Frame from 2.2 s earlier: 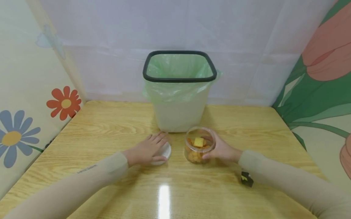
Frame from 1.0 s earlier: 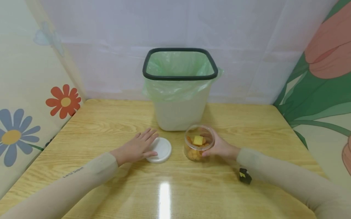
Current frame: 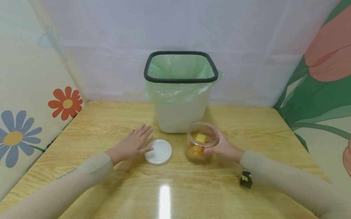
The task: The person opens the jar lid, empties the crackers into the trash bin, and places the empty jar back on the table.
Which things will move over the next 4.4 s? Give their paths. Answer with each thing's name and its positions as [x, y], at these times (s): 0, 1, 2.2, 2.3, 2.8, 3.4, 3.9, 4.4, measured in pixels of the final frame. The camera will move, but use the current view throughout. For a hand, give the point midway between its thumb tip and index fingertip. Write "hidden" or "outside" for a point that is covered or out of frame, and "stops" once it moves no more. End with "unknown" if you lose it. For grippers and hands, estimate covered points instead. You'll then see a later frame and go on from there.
clear plastic jar: [201, 142] [215, 128] [230, 114] [231, 112] [237, 106] [242, 97] [246, 92] [252, 83]
left hand: [147, 139] [135, 120] [130, 104] [130, 101] [129, 95] [129, 83] [128, 75] [129, 67]
right hand: [198, 136] [212, 126] [228, 112] [230, 110] [237, 104] [242, 94] [246, 88] [252, 80]

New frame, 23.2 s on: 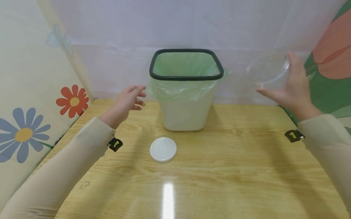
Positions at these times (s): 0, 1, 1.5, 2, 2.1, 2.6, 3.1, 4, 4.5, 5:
clear plastic jar: [267, 74] [267, 82] [267, 88] [267, 90] [267, 91] [266, 95] [266, 99] [260, 105] [257, 108] [256, 111]
left hand: [139, 87] [139, 95] [138, 98] [136, 100] [136, 100] [136, 103] [136, 104] [136, 109] [136, 112] [135, 114]
right hand: [266, 73] [266, 81] [265, 87] [266, 91] [265, 92] [265, 95] [264, 98] [257, 105] [254, 108] [253, 110]

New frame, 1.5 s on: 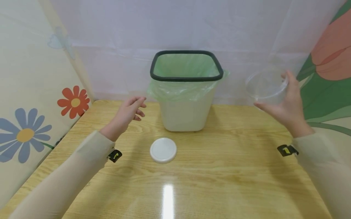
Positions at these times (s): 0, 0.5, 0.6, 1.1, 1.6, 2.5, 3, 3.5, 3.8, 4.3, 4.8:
clear plastic jar: [266, 89] [266, 91] [266, 91] [265, 96] [265, 99] [259, 106] [256, 109] [255, 112] [253, 114] [250, 118] [246, 123]
left hand: [139, 99] [137, 100] [137, 101] [137, 103] [136, 105] [136, 109] [136, 112] [136, 115] [136, 116] stops
right hand: [264, 88] [264, 92] [264, 92] [264, 96] [262, 98] [256, 105] [253, 108] [252, 111] [249, 114] [246, 117] [243, 122]

